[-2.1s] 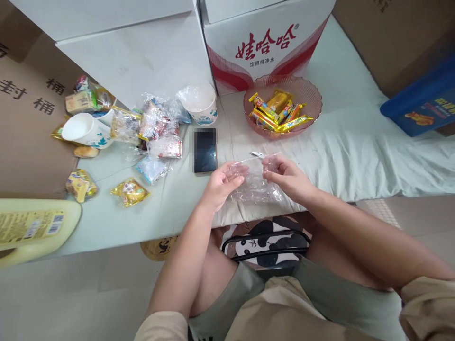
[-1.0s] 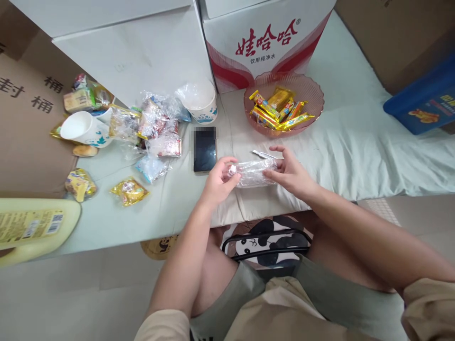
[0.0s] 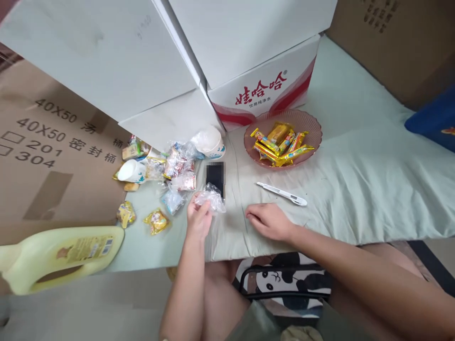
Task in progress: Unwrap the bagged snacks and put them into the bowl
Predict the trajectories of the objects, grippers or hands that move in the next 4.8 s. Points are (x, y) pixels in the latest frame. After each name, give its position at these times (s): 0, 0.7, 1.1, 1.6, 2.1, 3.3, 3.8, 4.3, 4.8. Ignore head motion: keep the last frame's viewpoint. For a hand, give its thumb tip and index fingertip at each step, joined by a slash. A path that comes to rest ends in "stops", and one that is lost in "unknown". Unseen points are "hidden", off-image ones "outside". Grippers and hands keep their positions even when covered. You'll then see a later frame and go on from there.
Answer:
clear plastic wrap: (210, 198) (211, 146) (210, 144) stops
clear plastic wrap: (185, 180) (185, 180) (185, 180) (185, 180) (171, 174) (261, 190) (247, 207) (252, 193) (267, 204)
orange and red snack packets: (186, 181) (186, 181) (186, 181) (186, 181) (173, 175) (259, 191) (247, 207) (251, 194) (266, 206)
left hand: (212, 201)/(205, 198) (212, 151)/(214, 151) (217, 155)/(219, 152) (191, 170)/(191, 166) (159, 174)/(161, 165) (259, 209)/(252, 189) (241, 195)/(241, 191) (254, 201)/(238, 185) (269, 219)/(260, 201)

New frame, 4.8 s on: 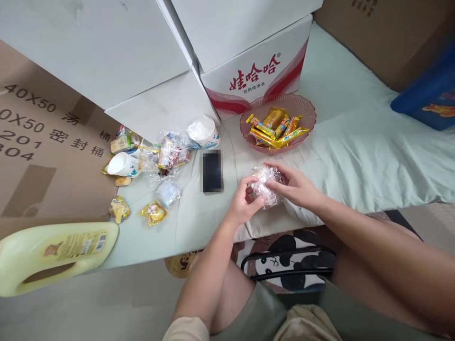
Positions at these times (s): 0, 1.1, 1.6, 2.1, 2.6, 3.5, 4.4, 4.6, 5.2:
clear plastic wrap: (265, 186) (241, 171) (241, 171) (240, 172) (236, 173) (260, 183) (252, 186) (250, 185) (248, 178)
orange and red snack packets: (264, 188) (239, 172) (240, 172) (239, 174) (236, 175) (256, 184) (252, 187) (252, 186) (266, 180)
white utility knife: hidden (262, 172) (267, 174) (258, 178) (272, 168) (267, 169) stops
left hand: (268, 198)/(258, 183) (245, 182)/(232, 168) (246, 181)/(232, 167) (247, 181)/(231, 168) (234, 177)/(219, 169) (255, 190)/(247, 180) unknown
right hand: (266, 181)/(262, 167) (276, 177)/(276, 189) (271, 183)/(271, 180) (269, 186)/(262, 181) (283, 175)/(277, 169) (276, 180)/(271, 175) (277, 184)/(271, 175) (268, 197)/(262, 190) (272, 186)/(270, 178)

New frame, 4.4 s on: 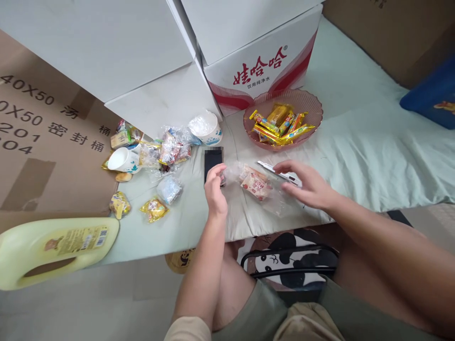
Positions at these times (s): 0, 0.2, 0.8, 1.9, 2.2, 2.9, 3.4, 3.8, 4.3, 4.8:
clear plastic wrap: (255, 183) (253, 182) (251, 175) (248, 183) (251, 186) (253, 187) (254, 188) (251, 184) (247, 182) (244, 179)
orange and red snack packets: (255, 184) (255, 183) (269, 177) (265, 184) (265, 185) (259, 182) (259, 183) (256, 181) (255, 185) (263, 192)
right hand: (281, 181)/(275, 172) (271, 194)/(265, 187) (275, 183)/(273, 175) (277, 192)/(273, 196) (276, 186)/(271, 185) (274, 188)/(264, 188) (271, 182)/(266, 177) (265, 187)/(260, 187) (262, 187)/(257, 185) (270, 195)/(257, 185)

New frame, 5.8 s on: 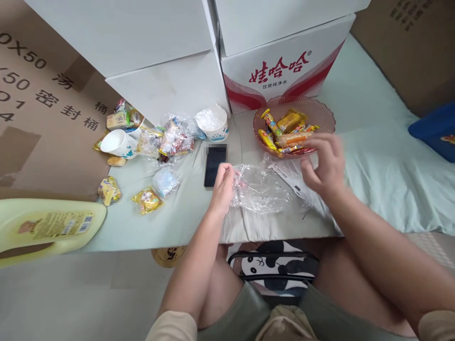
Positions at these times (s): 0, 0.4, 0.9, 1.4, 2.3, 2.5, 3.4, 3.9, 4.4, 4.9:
clear plastic wrap: (259, 188) (252, 189) (247, 198) (255, 205) (250, 213) (250, 205) (254, 186) (256, 185) (270, 198) (266, 235)
left hand: (232, 166)/(232, 173) (239, 181)/(231, 170) (221, 179)/(217, 178) (236, 208)/(241, 205) (224, 201)/(224, 204) (222, 210)/(214, 202) (219, 170)/(212, 176) (214, 170)/(210, 174) (218, 171)/(213, 175) (243, 187)/(237, 187)
right hand: (298, 160)/(293, 147) (270, 200)/(256, 185) (267, 227)/(252, 191) (267, 197)/(262, 186) (277, 199)/(277, 196) (282, 202)/(287, 202) (284, 196)/(284, 168) (288, 184)/(289, 168) (320, 167)/(283, 180) (301, 177)/(281, 176)

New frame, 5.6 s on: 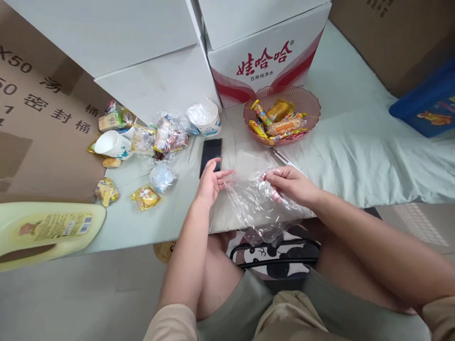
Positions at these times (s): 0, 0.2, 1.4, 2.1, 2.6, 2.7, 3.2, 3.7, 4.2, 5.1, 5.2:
clear plastic wrap: (256, 199) (253, 195) (250, 186) (251, 193) (251, 191) (251, 191) (251, 188) (251, 183) (250, 205) (249, 189) (250, 189)
left hand: (215, 158)/(222, 160) (227, 162)/(236, 167) (245, 176)/(239, 175) (249, 183)/(246, 181) (249, 181)/(244, 179) (249, 180)/(244, 179) (247, 178)/(243, 178) (244, 179)/(240, 178) (229, 181)/(238, 187) (241, 180)/(235, 179) (241, 179)/(235, 179)
right hand: (261, 178)/(259, 185) (261, 170)/(253, 166) (260, 178)/(251, 175) (255, 185)/(251, 188) (258, 183)/(250, 179) (258, 182)/(251, 173) (260, 182)/(250, 168) (262, 186)/(259, 190) (273, 168)/(265, 189) (258, 183)/(260, 180) (258, 182)/(262, 183)

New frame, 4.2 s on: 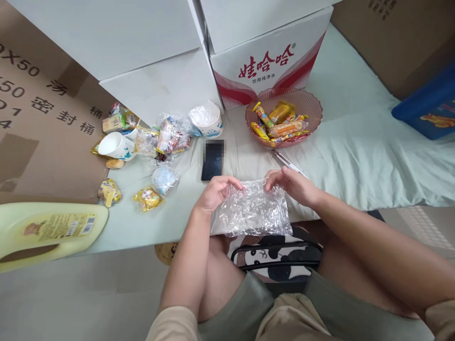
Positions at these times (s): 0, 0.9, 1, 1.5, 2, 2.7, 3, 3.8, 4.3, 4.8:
clear plastic wrap: (252, 207) (251, 190) (251, 190) (251, 189) (254, 190) (252, 188) (251, 184) (252, 188) (254, 185) (248, 178)
left hand: (231, 183)/(239, 188) (243, 181)/(237, 181) (243, 181)/(236, 180) (241, 179)/(235, 177) (239, 179)/(235, 173) (238, 184)/(234, 180) (235, 184)/(234, 177) (239, 183)/(238, 181) (242, 182)/(242, 179) (233, 175)/(229, 174)
right hand: (274, 170)/(266, 191) (260, 185)/(262, 182) (260, 184)/(264, 184) (260, 184)/(263, 185) (263, 178)/(265, 177) (265, 189)/(266, 175) (267, 189)/(264, 172) (266, 188)/(265, 185) (264, 188)/(264, 185) (259, 185)/(262, 183)

